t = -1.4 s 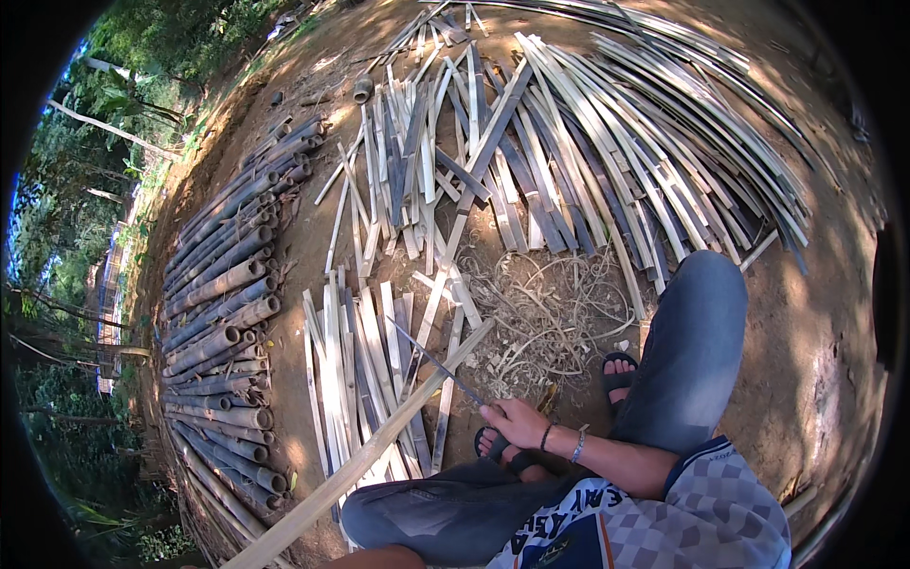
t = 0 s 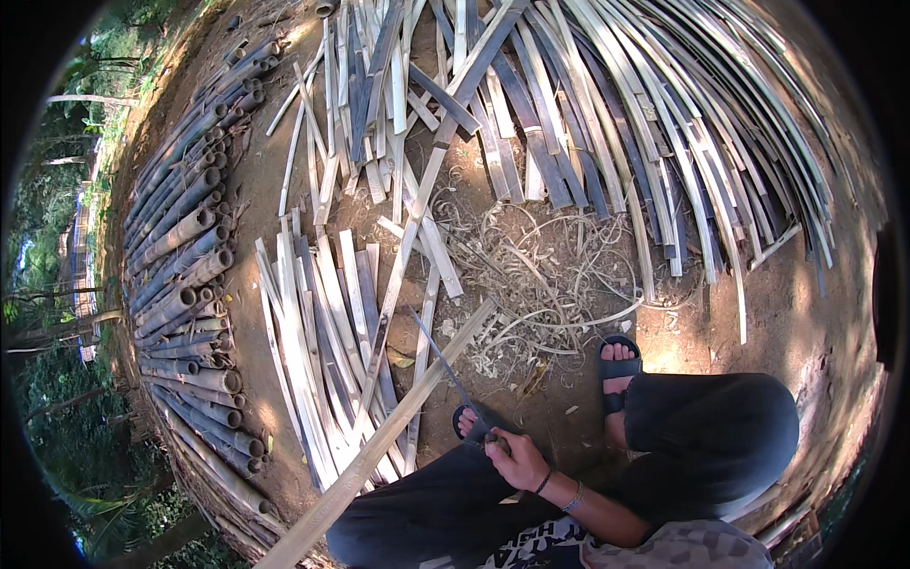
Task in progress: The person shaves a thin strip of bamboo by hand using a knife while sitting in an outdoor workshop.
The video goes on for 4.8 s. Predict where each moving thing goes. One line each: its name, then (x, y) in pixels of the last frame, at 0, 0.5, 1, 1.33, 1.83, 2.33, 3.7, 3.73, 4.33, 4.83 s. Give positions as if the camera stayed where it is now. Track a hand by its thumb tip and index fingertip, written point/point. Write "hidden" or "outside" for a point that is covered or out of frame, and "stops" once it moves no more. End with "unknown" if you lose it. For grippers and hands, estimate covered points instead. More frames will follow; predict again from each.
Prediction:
long pale bamboo strip: hidden hidden hidden (288, 545) (249, 563) (252, 567) outside outside outside outside
long dark-bladed knife: (455, 380) (427, 416) (434, 398) (438, 387) (452, 389) (436, 392) (441, 385) (431, 387) (465, 382) (440, 391)
right hand: (487, 445)/(488, 445) (483, 478)/(490, 475) (476, 463)/(483, 445) (463, 453)/(474, 444) (486, 436)/(488, 455) (479, 437)/(484, 449) (481, 435)/(486, 447) (477, 440)/(484, 448) (489, 425)/(490, 447) (483, 445)/(486, 459)

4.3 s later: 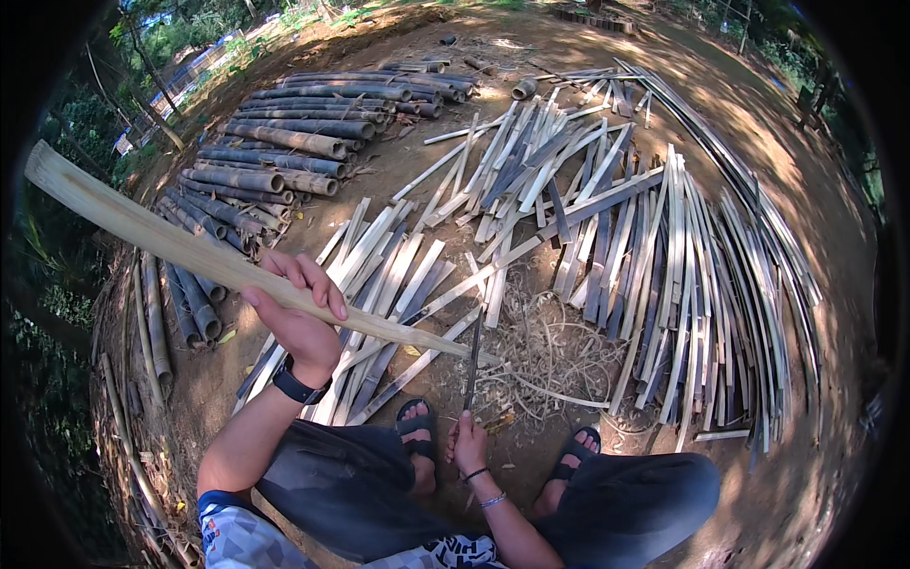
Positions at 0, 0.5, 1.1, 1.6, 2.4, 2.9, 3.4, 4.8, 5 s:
long pale bamboo strip: (267, 287) (272, 297) (265, 285) (269, 282) (272, 283) (289, 275) (278, 284) (273, 284) (279, 277)
long dark-bladed knife: (472, 370) (457, 358) (464, 363) (479, 364) (477, 368) (479, 370) (464, 370) (466, 382) (450, 373)
left hand: (239, 287)/(299, 277) (257, 315)/(306, 286) (264, 298)/(311, 275) (264, 297)/(309, 275) (265, 290)/(308, 273) (266, 281)/(311, 266) (258, 284)/(302, 270) (225, 271)/(268, 263) (226, 263)/(270, 257)

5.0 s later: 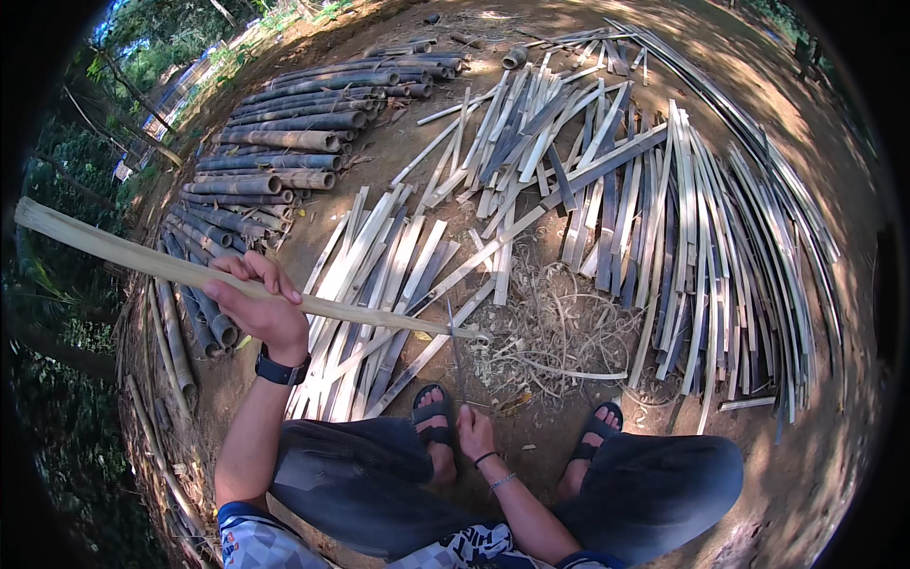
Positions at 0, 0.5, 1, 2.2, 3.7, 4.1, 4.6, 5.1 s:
long dark-bladed knife: (456, 358) (465, 364) (477, 370) (484, 368) (484, 362) (483, 360) (460, 328) (480, 351)

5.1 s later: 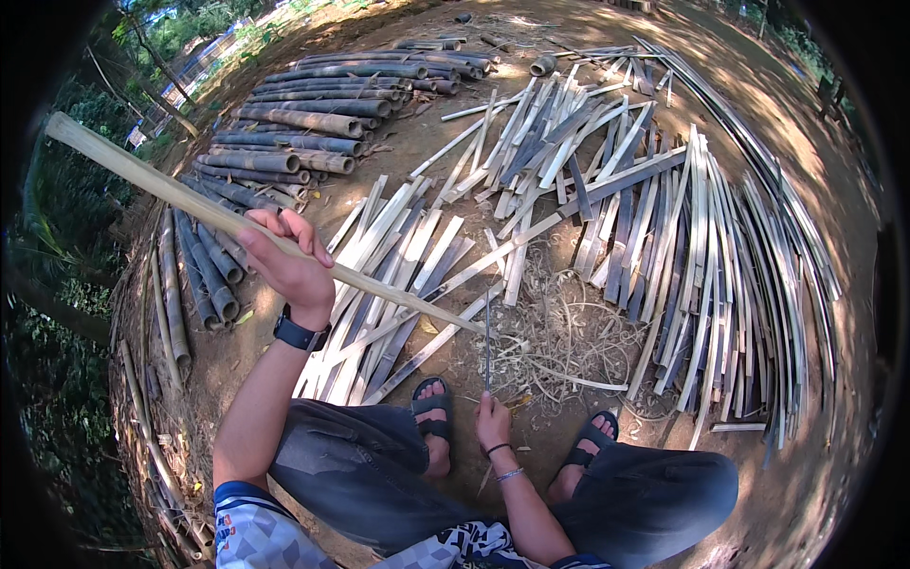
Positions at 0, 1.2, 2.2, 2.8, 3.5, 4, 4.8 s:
long pale bamboo strip: (276, 248) (282, 328) (297, 331) (312, 334) (313, 336) (325, 335) (327, 335)
long dark-bladed knife: (488, 349) (394, 360) (421, 342) (435, 340) (442, 340) (440, 333) (393, 331)
left hand: (234, 233)/(279, 230) (188, 290)/(208, 311) (197, 302)/(221, 326) (196, 308)/(221, 329) (197, 310)/(223, 330) stops
right hand: (486, 393)/(478, 412) (412, 423)/(413, 433) (428, 416)/(425, 430) (439, 406)/(437, 422) (441, 400)/(436, 412) (454, 394)/(442, 413) (434, 398)/(432, 409)

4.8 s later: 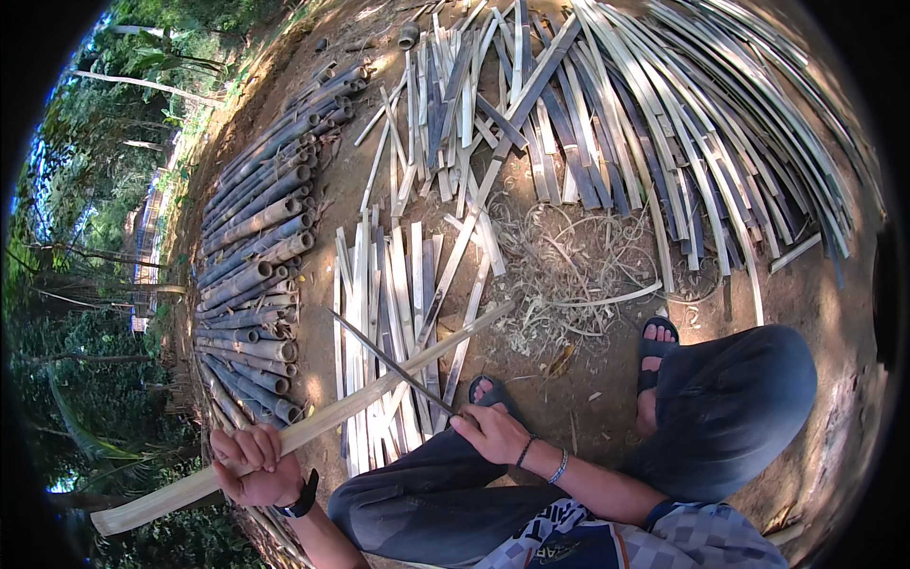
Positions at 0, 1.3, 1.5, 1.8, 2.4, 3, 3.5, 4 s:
long pale bamboo strip: (313, 427) (335, 408) (337, 405) (335, 404) stops
long dark-bladed knife: (398, 370) (408, 368) (486, 338) (401, 371) (447, 352) (453, 352) (483, 346) (497, 343)
left hand: (212, 461)/(236, 462) (205, 451)/(231, 457) (204, 448)/(229, 454) (202, 442)/(228, 451) (198, 430)/(223, 440) stops
right hand: (464, 409)/(474, 416) (453, 415)/(464, 424) (490, 388)/(493, 401) (446, 423)/(459, 429) (466, 401)/(477, 416) (486, 385)/(490, 401) (488, 389)/(496, 404) (494, 383)/(499, 395)

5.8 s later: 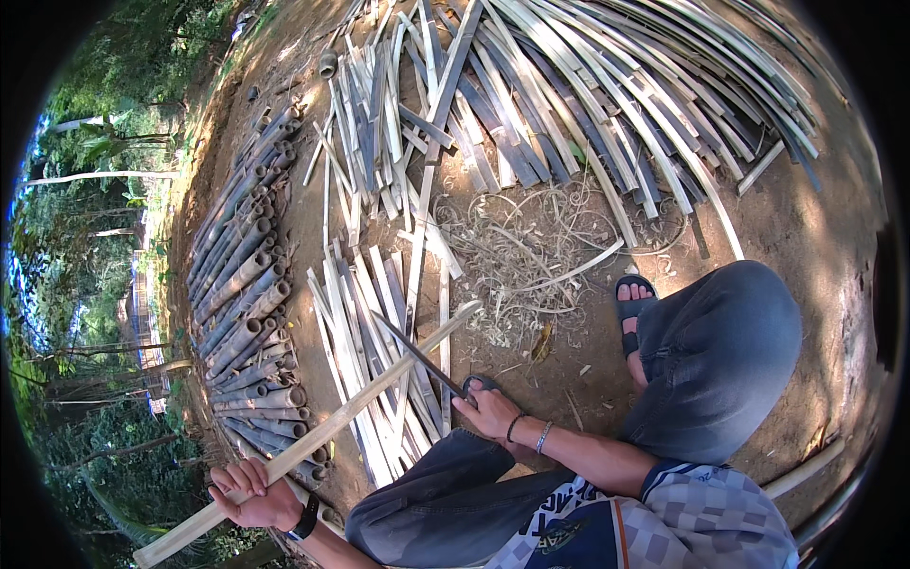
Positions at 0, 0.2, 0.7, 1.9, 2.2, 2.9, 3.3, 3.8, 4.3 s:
long dark-bladed knife: (427, 363) (481, 338) (477, 336) (402, 374) (474, 343) (399, 379) (419, 369) (407, 368) (467, 353)
left hand: (208, 485)/(235, 492) (210, 485)/(236, 492) (206, 481)/(234, 488) (203, 479)/(231, 487) (202, 477)/(230, 484) (206, 481)/(233, 488) (203, 478)/(231, 486) (204, 478)/(231, 485) (180, 511)/(206, 514)
right hand: (456, 399)/(474, 407) (482, 381)/(497, 392) (490, 369)/(505, 387) (449, 413)/(464, 414) (488, 372)/(503, 388) (458, 404)/(477, 406) (454, 402)/(472, 406) (449, 407)/(466, 407) (470, 392)/(490, 407)

